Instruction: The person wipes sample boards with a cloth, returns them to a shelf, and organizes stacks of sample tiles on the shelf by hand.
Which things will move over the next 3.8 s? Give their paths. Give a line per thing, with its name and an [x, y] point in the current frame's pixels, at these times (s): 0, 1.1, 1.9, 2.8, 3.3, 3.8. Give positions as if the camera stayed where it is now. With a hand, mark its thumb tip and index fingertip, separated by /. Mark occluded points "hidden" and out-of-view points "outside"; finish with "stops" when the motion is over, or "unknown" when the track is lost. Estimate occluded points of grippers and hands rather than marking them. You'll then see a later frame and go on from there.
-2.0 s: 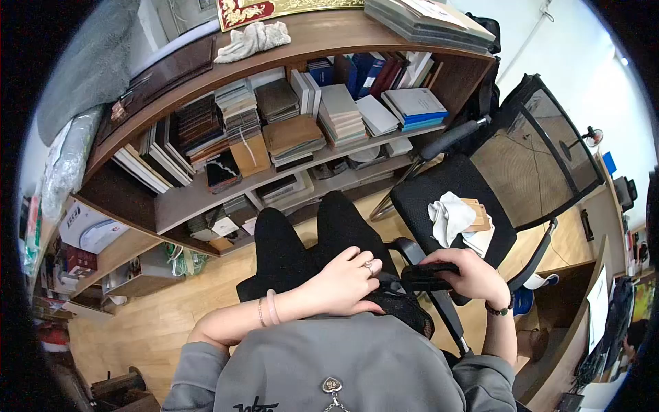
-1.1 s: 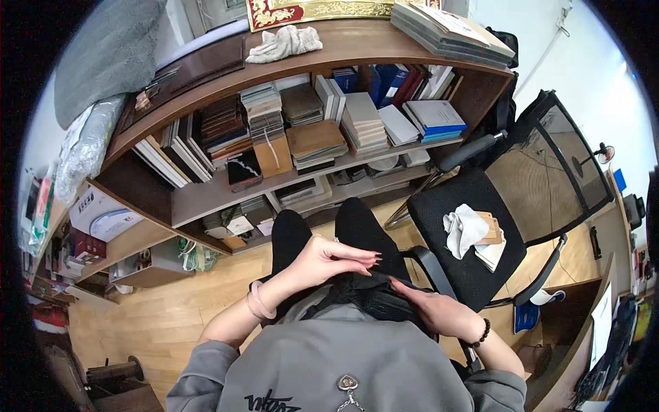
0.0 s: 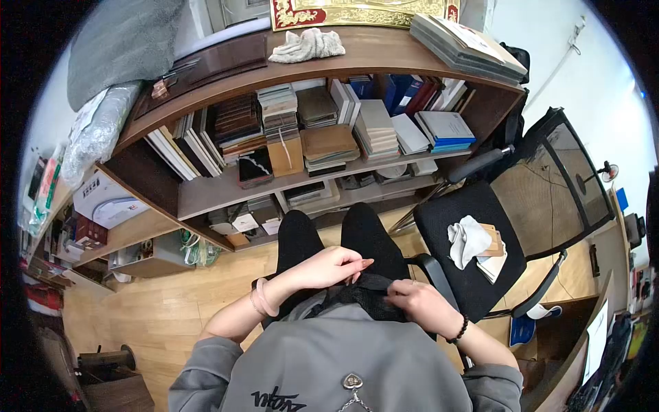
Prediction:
white wiping cloth: [467, 240] [479, 234] [478, 266] [413, 215] [328, 236] [402, 215]
yellow wood sample board with reddish back: [492, 240] [492, 240] [492, 235] [432, 191] [316, 199] [325, 233]
left hand: [366, 268]/[354, 279] [372, 295]/[359, 288] [481, 241]/[479, 219] [379, 204]/[391, 200] [294, 233]/[305, 214] [292, 239]/[306, 225]
right hand: [398, 303]/[392, 298] [461, 244]/[463, 241] [470, 283]/[480, 267] [409, 256]/[414, 225] [342, 256]/[341, 242] [434, 188]/[427, 182]

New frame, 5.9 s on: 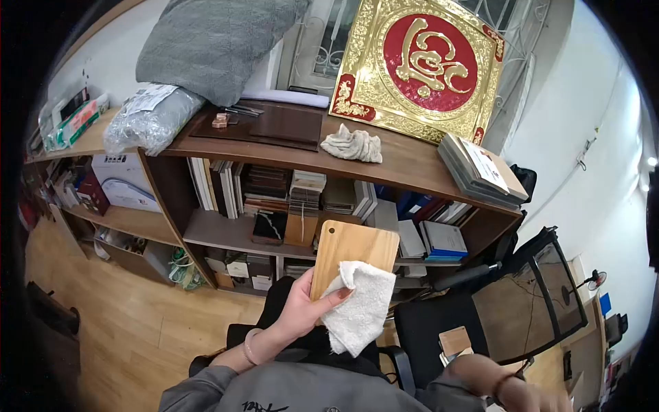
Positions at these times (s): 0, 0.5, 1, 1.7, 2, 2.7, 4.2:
white wiping cloth: hidden [374, 291] [368, 288] [380, 286] [410, 278] [365, 284] [360, 285]
yellow wood sample board with reddish back: hidden [348, 284] [337, 290] [344, 277] [335, 260] [354, 249] [343, 267]

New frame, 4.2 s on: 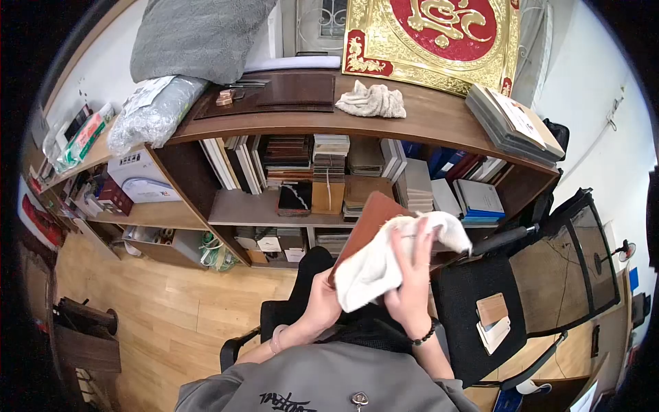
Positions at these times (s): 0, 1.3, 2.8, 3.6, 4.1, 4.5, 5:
white wiping cloth: [389, 257] [318, 268] [366, 247] [387, 294] [475, 304] [486, 316] [491, 337]
yellow wood sample board with reddish back: [371, 237] [383, 248] [362, 232] [369, 246] [377, 194] [369, 190] [371, 192]
left hand: [356, 277]/[360, 261] [359, 284]/[373, 261] [316, 249]/[355, 237] [354, 249]/[365, 244] [367, 194]/[370, 192] [357, 197]/[348, 194] [354, 202]/[338, 201]
right hand: [398, 264]/[407, 230] [417, 247]/[402, 229] [368, 268]/[371, 242] [394, 293]/[397, 277] [479, 310]/[484, 296] [491, 323]/[496, 313] [503, 336]/[507, 323]

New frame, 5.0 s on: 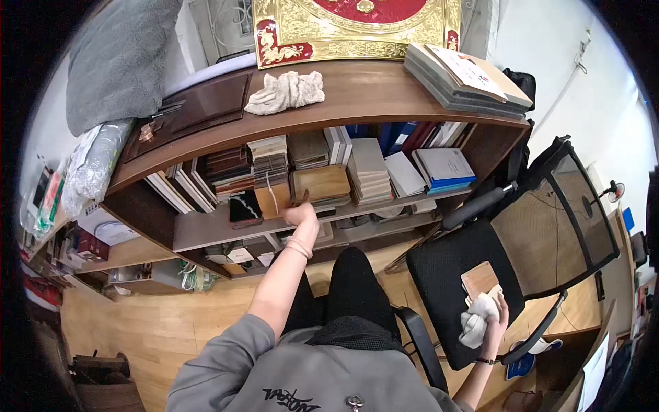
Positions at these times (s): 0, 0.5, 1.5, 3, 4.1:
white wiping cloth: [479, 317] [461, 312] [457, 324] [381, 284] [253, 306]
pinkish oak sample board with pale back: [479, 280] [482, 278] [475, 293] [299, 309] [253, 275]
left hand: [304, 200]/[288, 202] [292, 260]/[288, 253] [314, 287]/[318, 282] [277, 325]/[290, 304] [238, 314]/[261, 292]
right hand: [491, 315]/[495, 299] [473, 288]/[483, 298] [471, 313]/[472, 319] [412, 271]/[388, 260] [285, 311]/[255, 299]

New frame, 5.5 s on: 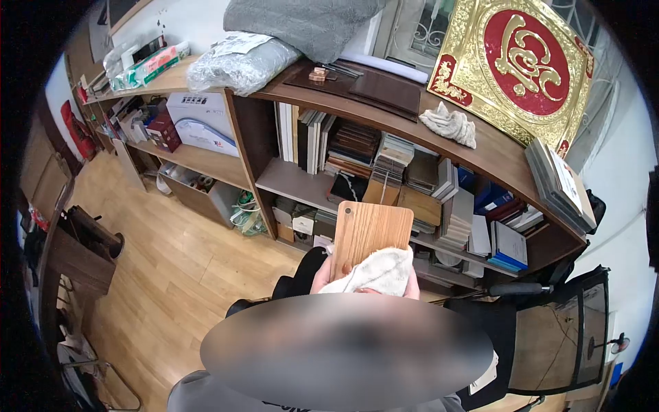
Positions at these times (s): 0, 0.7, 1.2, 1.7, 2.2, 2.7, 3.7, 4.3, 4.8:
white wiping cloth: [376, 273] [406, 249] [399, 265] [410, 228] [356, 250] [400, 221] [416, 264] [345, 258] [393, 217]
pinkish oak sample board with pale back: [371, 242] [384, 282] [373, 272] [373, 254] [386, 254] [370, 249] [344, 243] [355, 233] [359, 254]
left hand: [354, 272]/[357, 255] [358, 289]/[366, 269] [355, 278]/[358, 261] [343, 260]/[356, 251] [335, 263]/[349, 253] [349, 272]/[357, 254] [324, 255]/[338, 241] [325, 260]/[348, 245] [316, 263]/[348, 247]
right hand: [369, 287]/[389, 257] [421, 253]/[427, 241] [411, 270]/[417, 257] [393, 267]/[407, 241] [358, 286]/[365, 252] [377, 267]/[397, 227] [424, 268]/[429, 249] [357, 281]/[360, 253] [371, 263]/[375, 241]

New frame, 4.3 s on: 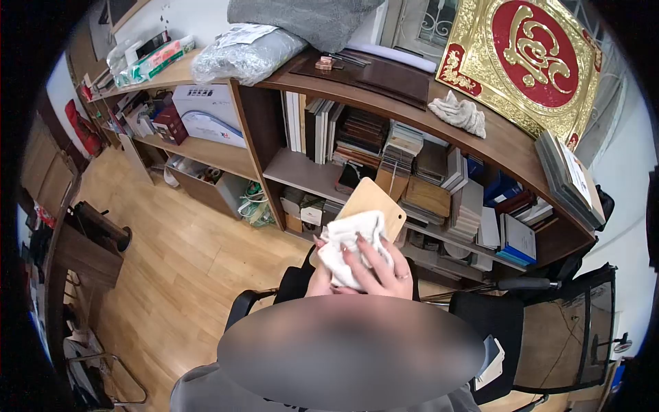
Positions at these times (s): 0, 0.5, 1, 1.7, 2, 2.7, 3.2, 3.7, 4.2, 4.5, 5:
white wiping cloth: [352, 247] [402, 206] [410, 244] [492, 315] [509, 330] [476, 363] [467, 370] [457, 376] [483, 351] [410, 309] [454, 249]
pinkish oak sample board with pale back: [362, 221] [367, 244] [386, 241] [442, 202] [435, 197] [427, 196] stops
gray sample board: [491, 351] [491, 351] [491, 351] hidden hidden [499, 347] [490, 357] [490, 359] [517, 322] [438, 256] [419, 251]
left hand: [332, 250]/[355, 234] [323, 252]/[356, 237] [367, 254]/[380, 241] [429, 202]/[445, 209] [417, 206]/[439, 203] [423, 245]/[436, 230] [386, 300]/[392, 283] [380, 300]/[385, 282] [396, 304]/[405, 285] [401, 257]/[408, 235] [363, 242]/[394, 228]
right hand: [364, 271]/[368, 242] [379, 253]/[383, 230] [406, 280]/[407, 261] [492, 332]/[495, 329] [502, 340]/[501, 338] [477, 358]/[500, 362] [466, 353]/[480, 355] [475, 359]/[478, 374] [505, 338]/[495, 346] [429, 283]/[423, 285] [477, 257]/[485, 233]

